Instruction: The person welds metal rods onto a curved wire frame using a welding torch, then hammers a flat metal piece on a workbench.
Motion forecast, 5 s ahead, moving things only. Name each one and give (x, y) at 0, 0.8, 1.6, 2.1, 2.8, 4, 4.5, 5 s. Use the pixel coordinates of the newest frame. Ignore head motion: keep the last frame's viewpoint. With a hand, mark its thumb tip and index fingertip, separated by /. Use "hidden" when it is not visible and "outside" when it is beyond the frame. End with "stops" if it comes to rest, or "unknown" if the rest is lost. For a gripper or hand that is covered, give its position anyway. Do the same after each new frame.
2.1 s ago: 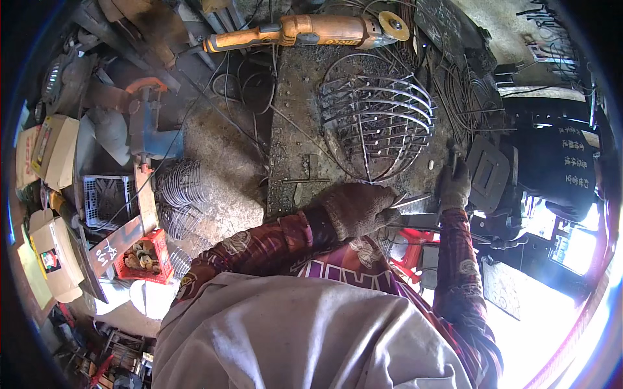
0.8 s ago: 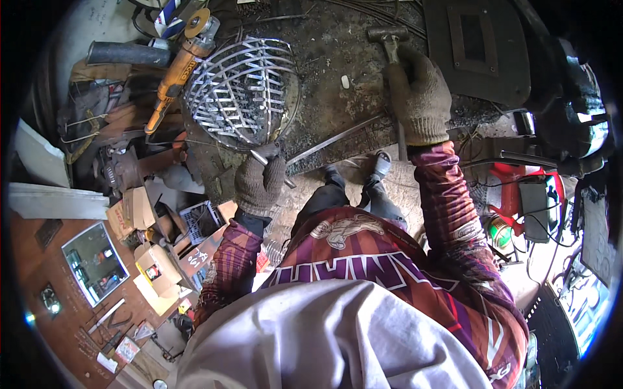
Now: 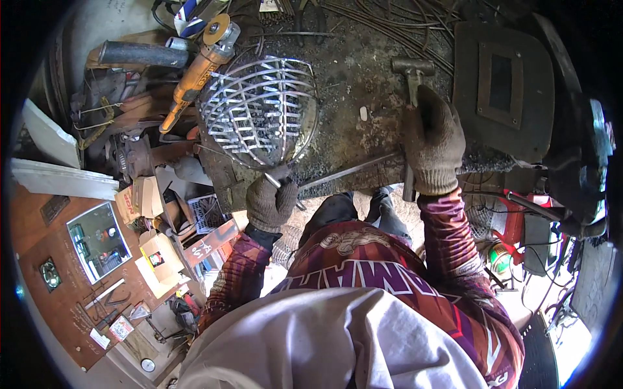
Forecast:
curved wire cage frame: (261, 110) (261, 118) (261, 122) (264, 121) (266, 122) (265, 110) stops
short metal rod: (274, 182) (281, 200) (284, 201) (289, 206) (282, 209) (291, 184) (292, 179) (288, 177)
left hand: (293, 184)/(285, 170) (303, 205)/(292, 183) (303, 199)/(295, 186) (311, 214)/(301, 184) (312, 219)/(295, 189) (302, 186)/(295, 164) (311, 186)/(297, 162) (305, 183)/(295, 163)
right hand: (411, 108)/(425, 88) (419, 125)/(429, 102) (413, 125)/(420, 100) (420, 124)/(430, 104) (417, 122)/(427, 101) (319, 101)/(312, 92) (323, 103)/(307, 93) (420, 107)/(412, 84)

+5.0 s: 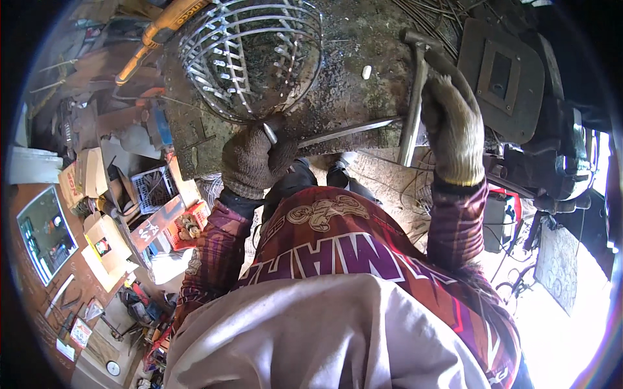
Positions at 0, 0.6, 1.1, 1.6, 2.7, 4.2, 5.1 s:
curved wire cage frame: (251, 56) (249, 54) (244, 66) (240, 72) (248, 75) (244, 67) (251, 55)
short metal rod: (271, 134) (264, 132) (257, 144) (254, 148) (265, 147) (256, 144) (263, 127)
left hand: (289, 142)/(282, 118) (284, 140)/(273, 119) (270, 146)/(268, 126) (270, 153)/(269, 131) (283, 149)/(279, 128) (275, 150)/(268, 128) (276, 134)/(273, 115)
right hand: (442, 76)/(428, 56) (431, 122)/(442, 98) (422, 101)/(429, 81) (423, 108)/(426, 85) (425, 111)/(428, 89) (425, 98)/(431, 79) (419, 90)/(425, 74)

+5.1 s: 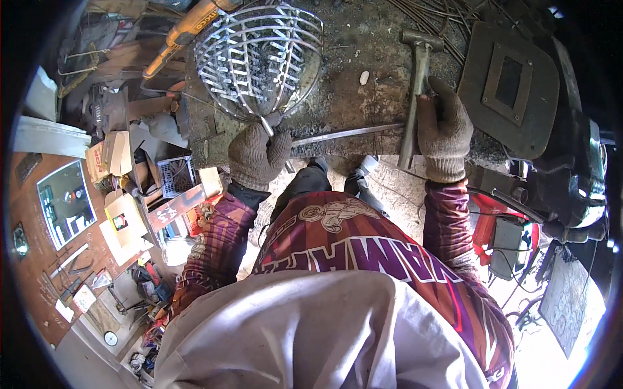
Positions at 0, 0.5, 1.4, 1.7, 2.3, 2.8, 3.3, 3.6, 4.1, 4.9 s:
short metal rod: (268, 127) (271, 123) (264, 127) (261, 124) (278, 121) (284, 122) (305, 125) (301, 126) (295, 125) (286, 136)
welding electrode holder: hidden hidden (572, 209) (569, 207) (585, 250) (569, 250) hidden hidden (541, 105) (470, 91)
left hand: (281, 134)/(277, 116) (287, 132)/(278, 114) (282, 130)/(278, 113) (279, 128)/(273, 112) (295, 130)/(284, 113) (298, 134)/(289, 118) (310, 141)/(298, 128) (309, 142)/(298, 129) (304, 140)/(298, 119) (295, 147)/(297, 130)
right hand: (422, 98)/(430, 81) (439, 108)/(451, 89) (540, 203)/(543, 204) (557, 227)/(556, 200) (570, 232)/(573, 237) (551, 254)/(549, 237) unknown

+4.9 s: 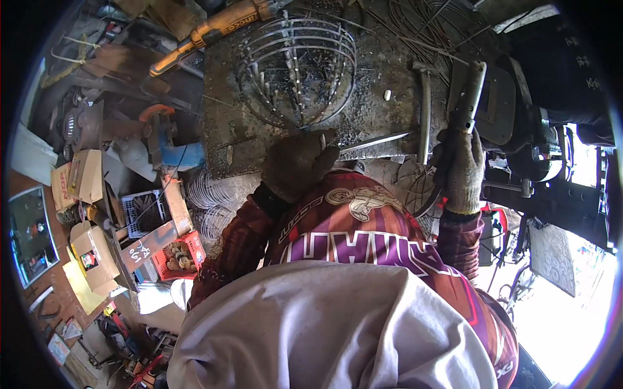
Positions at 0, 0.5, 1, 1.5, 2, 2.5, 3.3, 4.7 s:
curved wire cage frame: (297, 71) (298, 69) (286, 78) (284, 82) (285, 79) (281, 80) (284, 80) (275, 85)
short metal rod: (323, 142) (310, 140) (303, 153) (304, 156) (304, 152) (302, 154) (301, 151) (292, 160)
welding electrode holder: (468, 102) (448, 90) (434, 72) (427, 71) (424, 74) (424, 72) (435, 81) (437, 79)
left hand: (334, 151)/(332, 137) (327, 147)/(326, 137) (317, 149)/(318, 146) (321, 154)/(320, 152) (321, 150)/(326, 149) (318, 159)/(311, 145) (319, 159)/(317, 154) (309, 161)/(303, 161)
right hand: (469, 127)/(455, 125) (444, 118)/(440, 109) (439, 101)/(440, 91) (435, 101)/(437, 86) (433, 102)/(432, 90) (434, 95)/(429, 90) (433, 114)/(433, 100) (437, 104)/(437, 95)

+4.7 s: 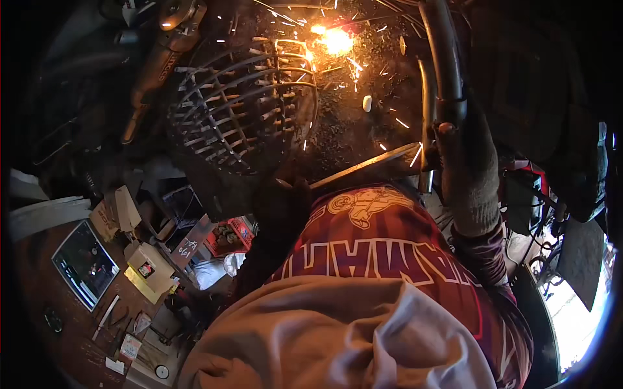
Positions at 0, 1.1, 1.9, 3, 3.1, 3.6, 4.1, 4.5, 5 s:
welding electrode holder: (446, 68) (418, 74) (436, 74) (415, 74) (414, 74) (427, 75) (419, 74) (415, 74) (439, 72)
right hand: (442, 120)/(448, 89) (423, 127)/(433, 95) (440, 127)/(448, 92) (417, 136)/(427, 95) (417, 134)/(424, 95) (434, 132)/(442, 93) (423, 131)/(434, 96) (420, 131)/(429, 97) (431, 131)/(440, 98)

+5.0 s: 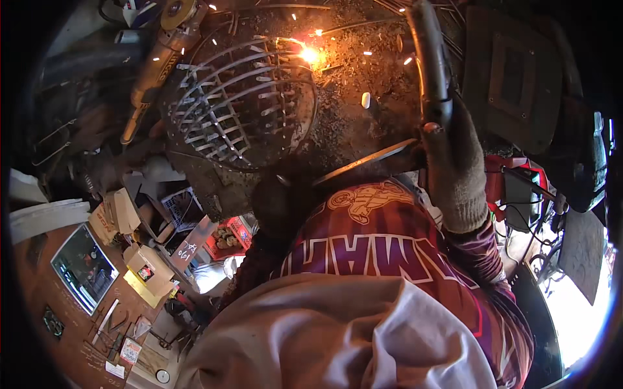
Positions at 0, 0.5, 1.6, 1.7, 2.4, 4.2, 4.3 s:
welding electrode holder: (432, 66) (414, 76) (405, 111) (401, 113) (385, 115) (424, 92) (419, 91)
right hand: (426, 123)/(434, 92) (414, 134)/(426, 101) (416, 152)/(432, 114) (415, 152)/(430, 115) (408, 151)/(421, 117) (420, 152)/(441, 104) (414, 152)/(437, 105)

